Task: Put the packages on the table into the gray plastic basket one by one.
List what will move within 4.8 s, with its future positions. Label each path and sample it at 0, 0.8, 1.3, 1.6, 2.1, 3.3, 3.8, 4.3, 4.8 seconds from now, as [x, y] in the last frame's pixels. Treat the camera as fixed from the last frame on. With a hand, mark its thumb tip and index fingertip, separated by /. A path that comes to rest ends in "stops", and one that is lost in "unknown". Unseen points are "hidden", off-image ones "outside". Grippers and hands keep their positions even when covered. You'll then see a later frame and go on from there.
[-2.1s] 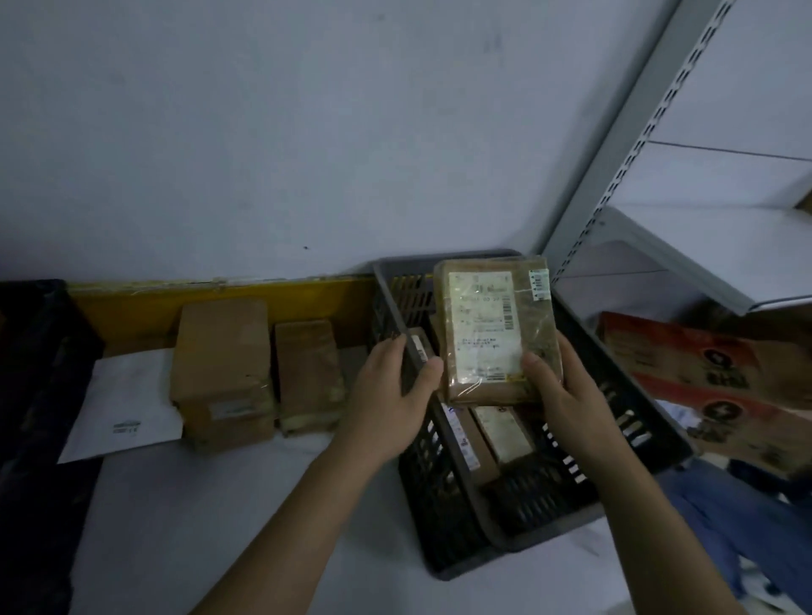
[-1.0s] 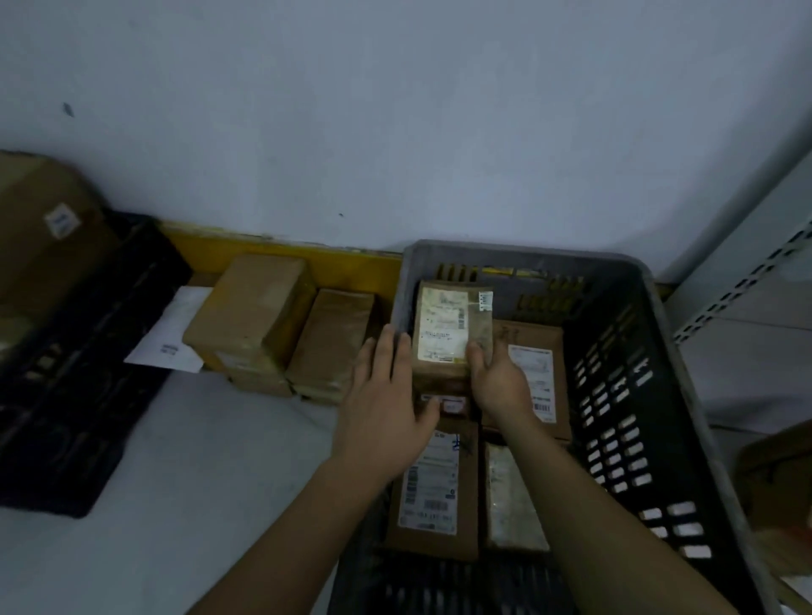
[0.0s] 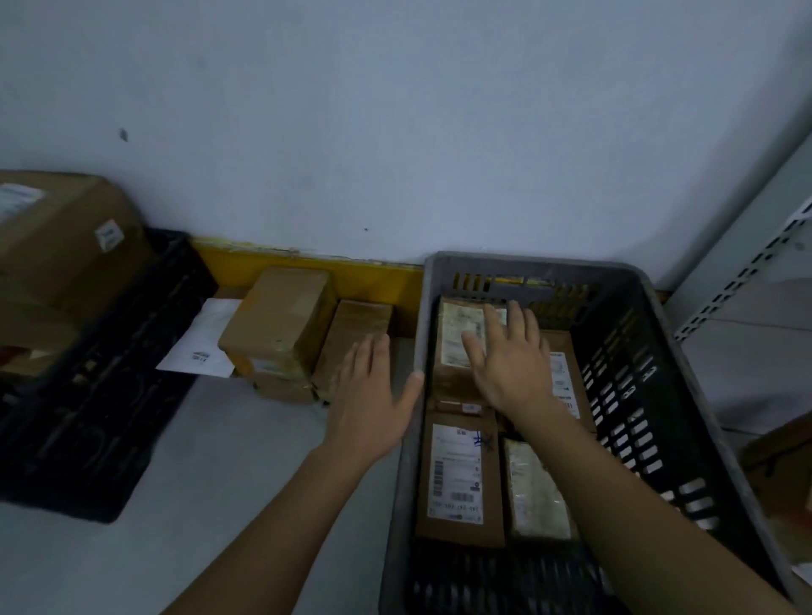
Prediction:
long taped box with red-stamped label: [354, 340] [354, 340] [354, 340] [362, 350] [321, 326] [276, 328] [278, 322] [299, 331] [518, 362]
left hand: [417, 370]/[381, 332] [309, 371]/[297, 328] [299, 380]/[300, 331] [298, 379]/[298, 331] [294, 322]/[307, 311] [243, 330]/[271, 303] [265, 353]/[257, 283] [271, 346]/[291, 291] [430, 392]/[429, 329]
right hand: [469, 333]/[491, 307] [326, 374]/[367, 340] [308, 382]/[368, 361] [319, 385]/[375, 363] [264, 395]/[340, 347] [278, 390]/[327, 348] [231, 408]/[328, 345] [297, 402]/[355, 342] [554, 424]/[606, 386]

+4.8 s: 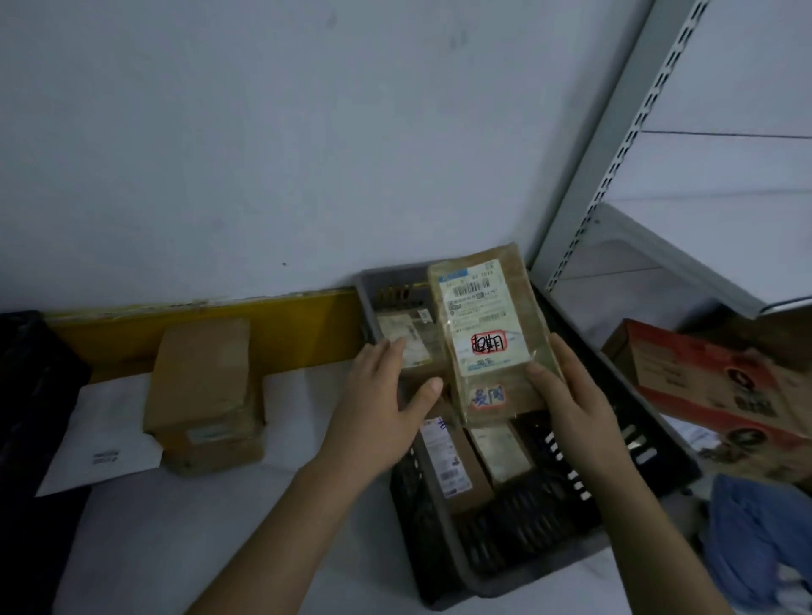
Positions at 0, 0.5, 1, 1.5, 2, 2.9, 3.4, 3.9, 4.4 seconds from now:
large box with orange tape: [203, 380] [203, 380] [203, 380] [203, 380] [203, 380] [203, 380] [209, 374] [219, 385] [192, 342]
left hand: [437, 380]/[406, 334] [464, 380]/[414, 335] [456, 384]/[409, 340] [453, 381]/[406, 338] [348, 404]/[285, 373] [250, 414]/[184, 382] [256, 410]/[207, 395] [257, 412]/[198, 393] [148, 404]/[143, 386]
right hand: [538, 366]/[549, 333] [517, 332]/[517, 326] [501, 339]/[502, 325] [478, 345]/[492, 320] [391, 360]/[397, 319] [267, 427]/[296, 377] [274, 422]/[298, 375] [282, 432]/[309, 389] [247, 408]/[250, 396]

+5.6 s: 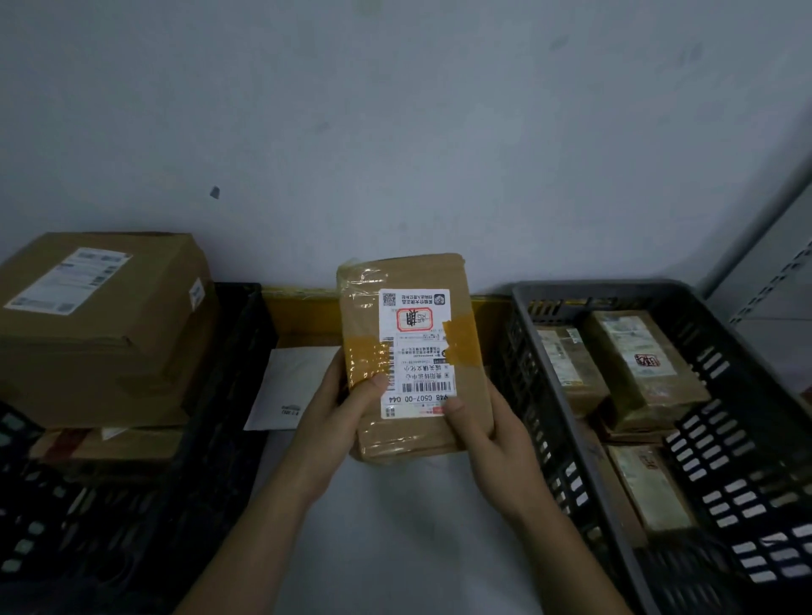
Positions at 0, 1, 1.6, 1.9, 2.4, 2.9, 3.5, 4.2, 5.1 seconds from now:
large box with orange tape: [412, 356] [707, 440] [659, 470] [625, 473] [638, 471] stops
taped box with label and small red sticker: [410, 415] [410, 415] [410, 415] [410, 415] [410, 415] [410, 415] [410, 415] [397, 383] [406, 368]
left hand: [390, 376]/[373, 343] [646, 454]/[573, 378] [652, 478]/[564, 408] [650, 484]/[570, 409] [652, 479]/[569, 405] [481, 442]/[429, 397] [413, 428]/[386, 388] [431, 432]/[398, 389] [382, 408]/[362, 374]
right hand: [448, 403]/[454, 363] [734, 456]/[727, 428] [682, 484]/[651, 465] [631, 491]/[621, 440] [630, 478]/[620, 419] [517, 433]/[516, 374] [420, 426]/[449, 390] [432, 434]/[453, 404] [408, 420]/[432, 380]

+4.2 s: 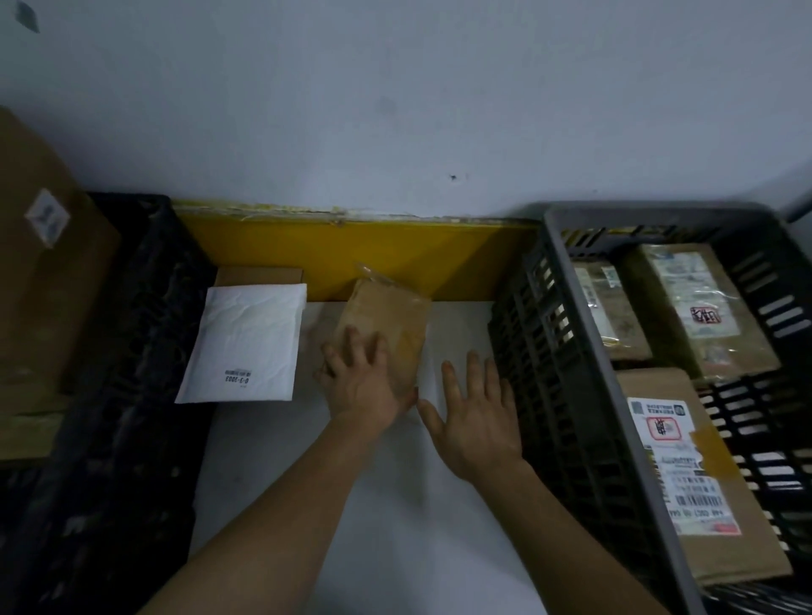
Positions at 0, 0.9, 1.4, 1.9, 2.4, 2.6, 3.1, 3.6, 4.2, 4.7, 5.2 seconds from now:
taped box with label and small red sticker: [378, 336] [395, 351] [404, 356] [474, 371] outside outside [757, 454] [751, 470] stops
left hand: [420, 391]/[380, 336] [359, 404]/[328, 350] [358, 383]/[330, 316] [411, 387]/[405, 328] [774, 485]/[671, 354] [769, 487]/[676, 372] [742, 486]/[651, 388] [739, 486]/[648, 391] [722, 480]/[650, 395] [650, 461]/[557, 383] [395, 434]/[328, 374]
right hand: [423, 402]/[449, 360] [397, 424]/[429, 354] [451, 434]/[511, 356] [552, 460]/[552, 354] outside outside [804, 465]/[786, 412] [723, 485]/[720, 414] [733, 477]/[741, 401] [710, 441]/[688, 361] [446, 433]/[462, 346]

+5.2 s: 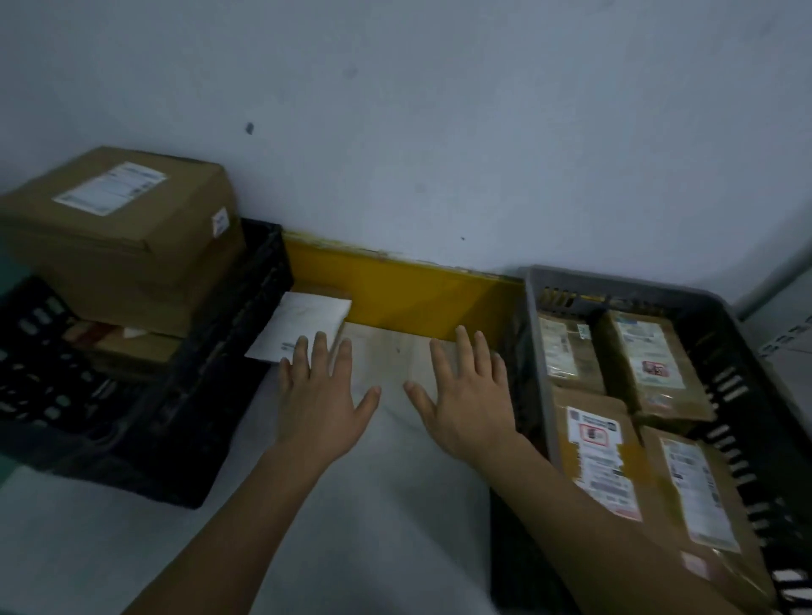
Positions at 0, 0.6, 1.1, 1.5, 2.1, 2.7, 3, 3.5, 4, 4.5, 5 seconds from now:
white padded envelope: [299, 327] [299, 327] [303, 333] [304, 290] [370, 326] [483, 328] [626, 377] [717, 466] [664, 479] [681, 479] [681, 479]
left hand: [377, 386]/[344, 339] [330, 377]/[302, 328] [318, 376]/[318, 341] [278, 289]/[286, 284] [320, 325]/[324, 311] [431, 323]/[438, 306] [536, 376]/[542, 349] [622, 428]/[602, 381] [608, 440]/[571, 378] [603, 447]/[567, 383] [535, 410]/[499, 352]
right hand: [408, 381]/[437, 339] [341, 372]/[377, 343] [347, 372]/[378, 347] [344, 354]/[376, 334] [396, 357]/[420, 314] [516, 360]/[568, 311] [686, 414]/[726, 359] [789, 477]/[771, 419] [648, 500]/[669, 433] [636, 512]/[641, 437] [589, 422]/[594, 368]

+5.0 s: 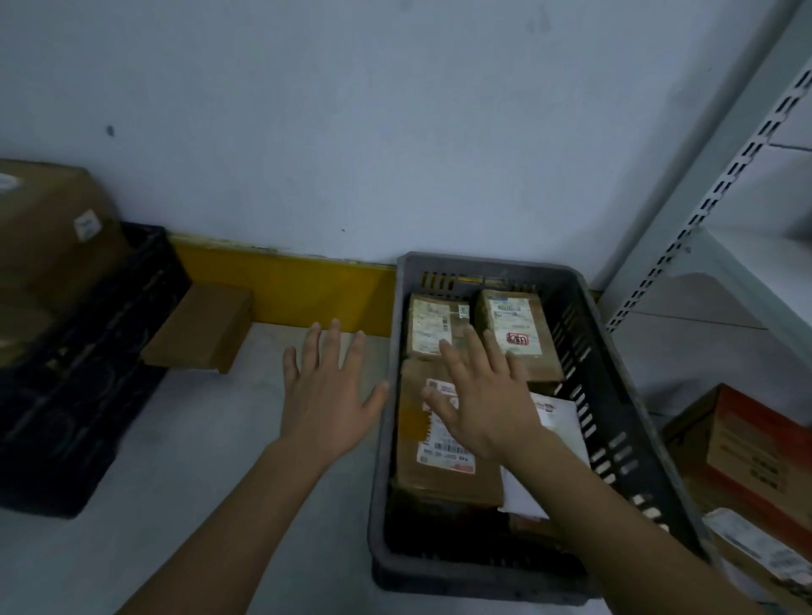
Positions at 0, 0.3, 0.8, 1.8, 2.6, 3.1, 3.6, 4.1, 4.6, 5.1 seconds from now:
flat brown mailer box: [200, 327] [200, 327] [200, 327] [204, 322] [202, 312] [208, 317] [359, 354] [562, 446] [539, 450] [540, 452]
left hand: [385, 380]/[357, 330] [263, 368]/[239, 322] [189, 359]/[161, 315] [236, 357]/[209, 326] [156, 332]/[209, 336] [174, 345]/[171, 311] [306, 369]/[313, 320] [452, 411]/[433, 352] [453, 421]/[430, 365] [450, 421]/[423, 367]
right hand: [428, 385]/[446, 338] [285, 364]/[323, 318] [203, 367]/[249, 333] [236, 362]/[268, 337] [202, 346]/[247, 317] [231, 352]/[274, 312] [407, 385]/[425, 343] [607, 463]/[600, 404] [510, 466]/[531, 413] [509, 456]/[529, 404]

